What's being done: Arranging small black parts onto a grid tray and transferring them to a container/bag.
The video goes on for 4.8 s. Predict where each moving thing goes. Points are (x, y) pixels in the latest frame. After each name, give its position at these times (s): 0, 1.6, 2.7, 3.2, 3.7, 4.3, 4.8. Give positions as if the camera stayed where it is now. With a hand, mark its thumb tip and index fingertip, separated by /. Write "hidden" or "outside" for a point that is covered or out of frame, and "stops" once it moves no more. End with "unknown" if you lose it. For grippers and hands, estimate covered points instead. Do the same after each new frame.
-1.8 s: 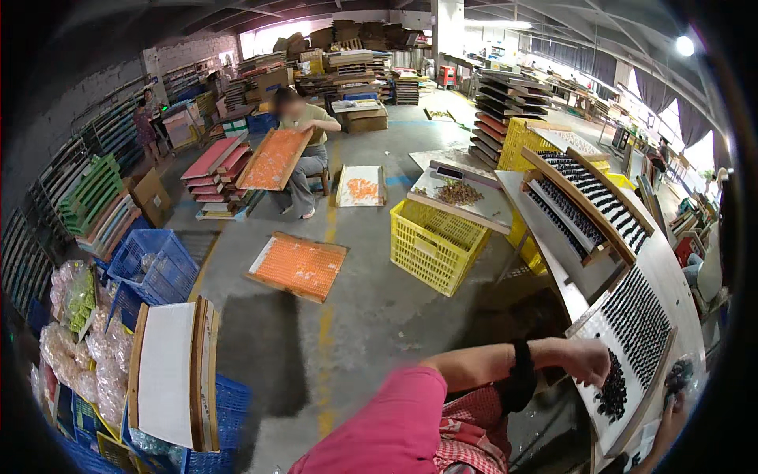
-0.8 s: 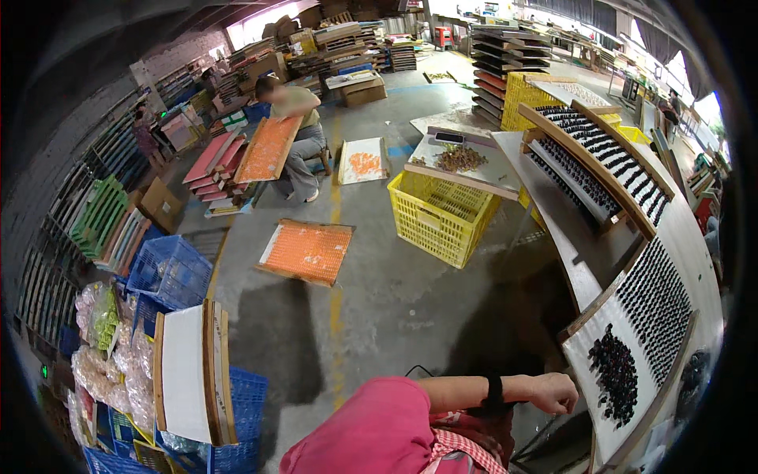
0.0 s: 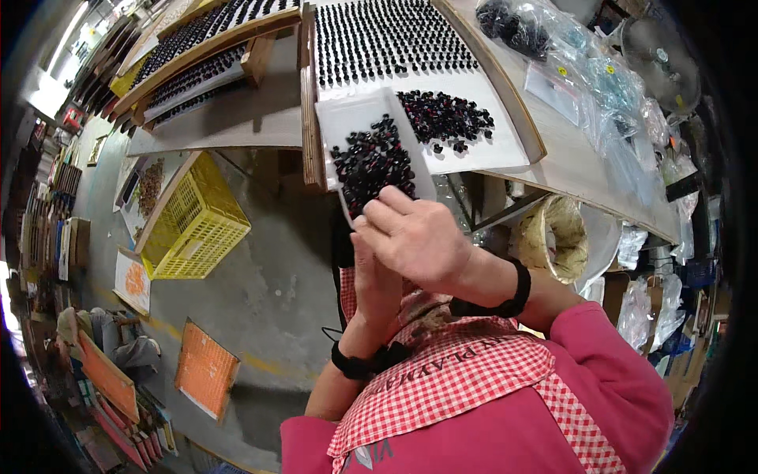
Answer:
white plastic scoop: (372, 156) (354, 201) (357, 207) (379, 177) (380, 182) (382, 166) (388, 189)
pile of small black parts: (448, 118) (448, 118) (414, 123) (416, 133) (433, 126) (460, 120) (435, 124)
left hand: (353, 241)/(382, 211) (330, 218)/(350, 214) (324, 221)/(346, 228) (351, 186)/(366, 203) (367, 192)/(384, 210) (359, 206)/(371, 209) (355, 209)/(364, 209)
right hand: (378, 244)/(372, 224) (341, 131)/(344, 124) (388, 87)/(393, 76) (380, 106)/(382, 100) (369, 126)/(376, 120) (461, 75)/(455, 55) (437, 103)/(432, 94)

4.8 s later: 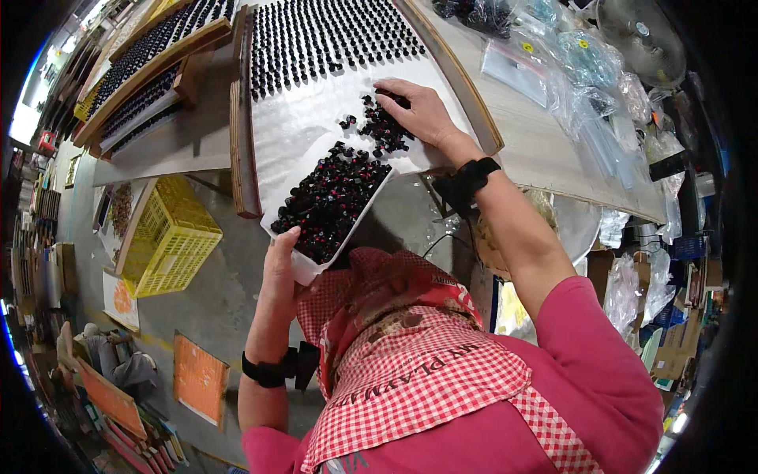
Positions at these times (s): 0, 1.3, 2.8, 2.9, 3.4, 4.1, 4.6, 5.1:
white plastic scoop: (328, 203) (370, 168) (321, 189) (321, 184) (307, 192) (420, 134) (538, 119) (535, 110)
pile of small black parts: (384, 122) (372, 157) (323, 184) (325, 177) (310, 187) (418, 128) (540, 114) (541, 105)
left hand: (293, 230)/(308, 225) (346, 213)/(367, 211) (305, 216)/(318, 226) (305, 222)/(319, 231) (287, 244)/(303, 235) (388, 180)/(415, 197) (479, 218)/(473, 191) (271, 327)/(264, 312)
right hand: (381, 100)/(379, 89) (415, 72)/(421, 73) (311, 139)/(311, 128) (325, 115)/(323, 105) (363, 117)/(358, 109) (496, 132)/(509, 107) (561, 140)/(556, 141) (553, 121)/(550, 127)

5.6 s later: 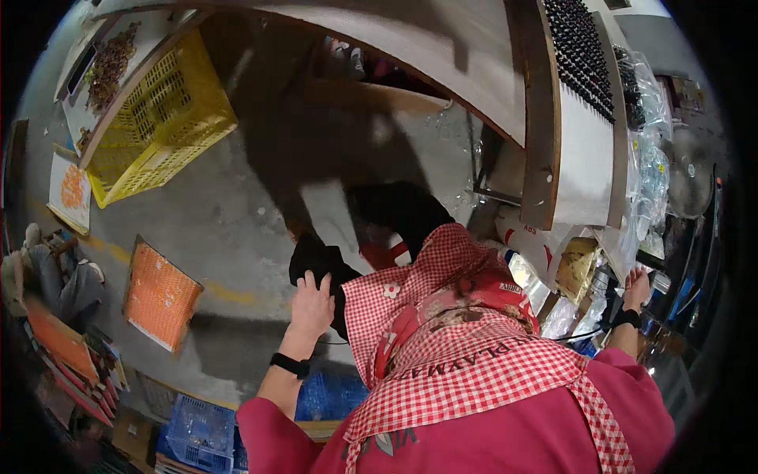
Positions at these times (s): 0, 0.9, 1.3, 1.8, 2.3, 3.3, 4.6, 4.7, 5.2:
small orange piece: hidden hidden hidden hidden hidden (269, 284) (125, 418) (114, 417) (71, 365)
left hand: (333, 299)/(327, 274) (308, 347)/(307, 337) (303, 358)/(301, 350) (292, 344)/(290, 338) (295, 339)/(295, 337) (265, 313)/(258, 294) (126, 428)/(118, 412) (120, 426)/(110, 415) (73, 370)/(70, 364)
right hand: (645, 270)/(640, 266) (389, 240)/(389, 234) (390, 207)/(396, 200) (382, 208)/(388, 208) (373, 209)/(376, 206) (277, 284)/(271, 273) (382, 386)/(374, 377) (372, 384)/(365, 375) (240, 372)/(238, 362)

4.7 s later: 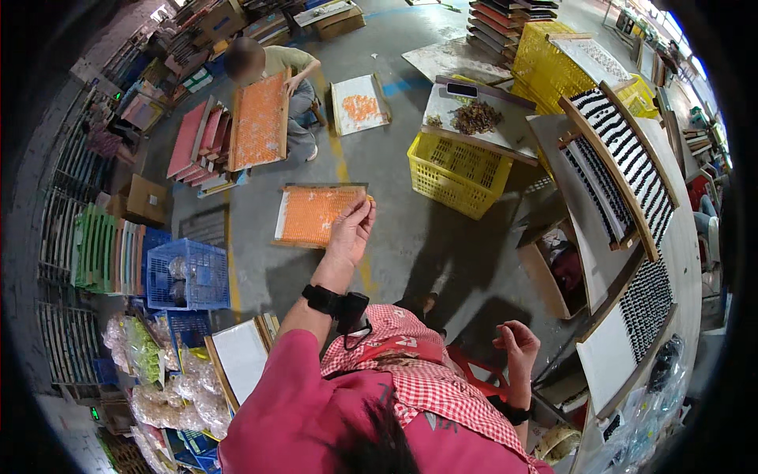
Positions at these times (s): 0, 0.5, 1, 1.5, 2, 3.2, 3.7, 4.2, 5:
small orange piece: (370, 199) (332, 148) (313, 140) (284, 123) hidden hidden hidden hidden hidden
left hand: (364, 203)/(364, 194) (331, 151)/(330, 148) (306, 138)/(311, 141) (279, 122)/(282, 120) (278, 110)/(280, 111) (282, 109)/(281, 116) (275, 109)/(276, 116) (337, 122)/(339, 126) (417, 173)/(428, 170)
right hand: (506, 327)/(504, 323) (485, 274)/(484, 272) (463, 201)/(462, 201) (441, 158)/(441, 159) (421, 138)/(421, 139) (411, 131)/(413, 135) (415, 141)/(418, 144) (414, 145)/(416, 149) (475, 256)/(479, 258)

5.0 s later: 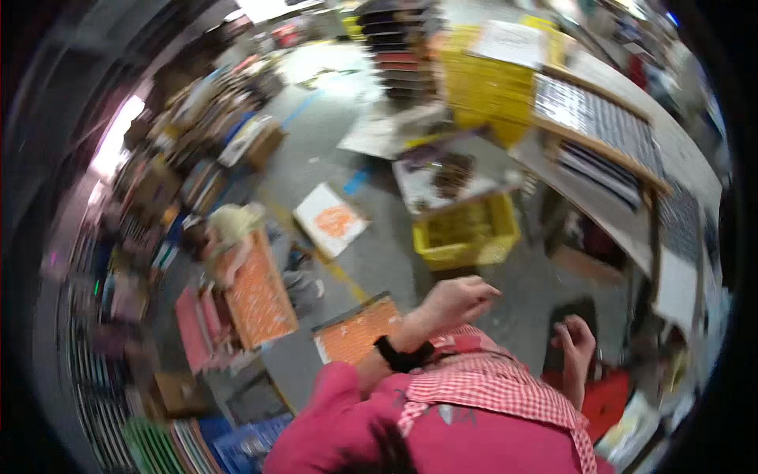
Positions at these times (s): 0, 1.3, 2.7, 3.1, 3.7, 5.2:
clear zip bag: hidden hidden hidden (713, 311) hidden (717, 265)
left hand: (486, 305)/(492, 294) (642, 275)/(644, 274) (669, 279)/(668, 273) (668, 282)/(668, 277) (665, 288)/(663, 281) (682, 267)/(683, 253)
right hand: (560, 327)/(563, 325) (709, 328)/(708, 330) (704, 309)/(706, 304) (706, 313)/(706, 316) (696, 306)/(694, 312) (723, 252)/(719, 248)

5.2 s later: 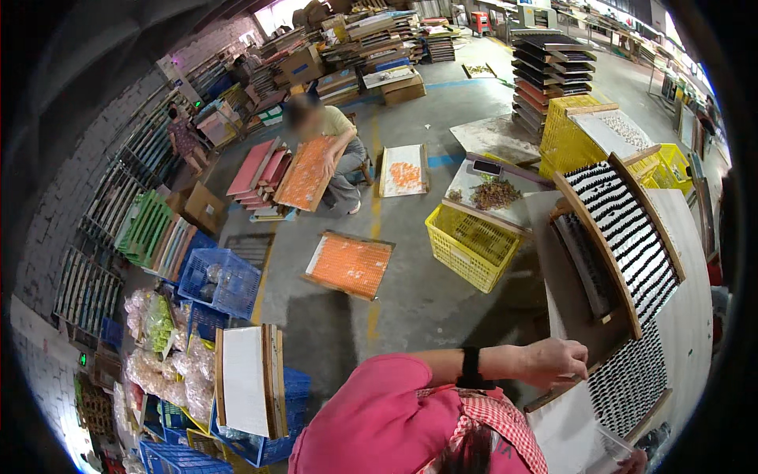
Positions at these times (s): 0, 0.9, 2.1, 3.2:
clear zip bag: (606, 448) (541, 335) (566, 402) (564, 357)
left hand: (565, 388)/(577, 377) (552, 390)/(541, 381) (554, 406)/(558, 394) (552, 387)/(568, 369)
right hand: (626, 447)/(628, 440) (562, 383)/(565, 380) (561, 397)/(560, 402) (561, 383)/(572, 373)

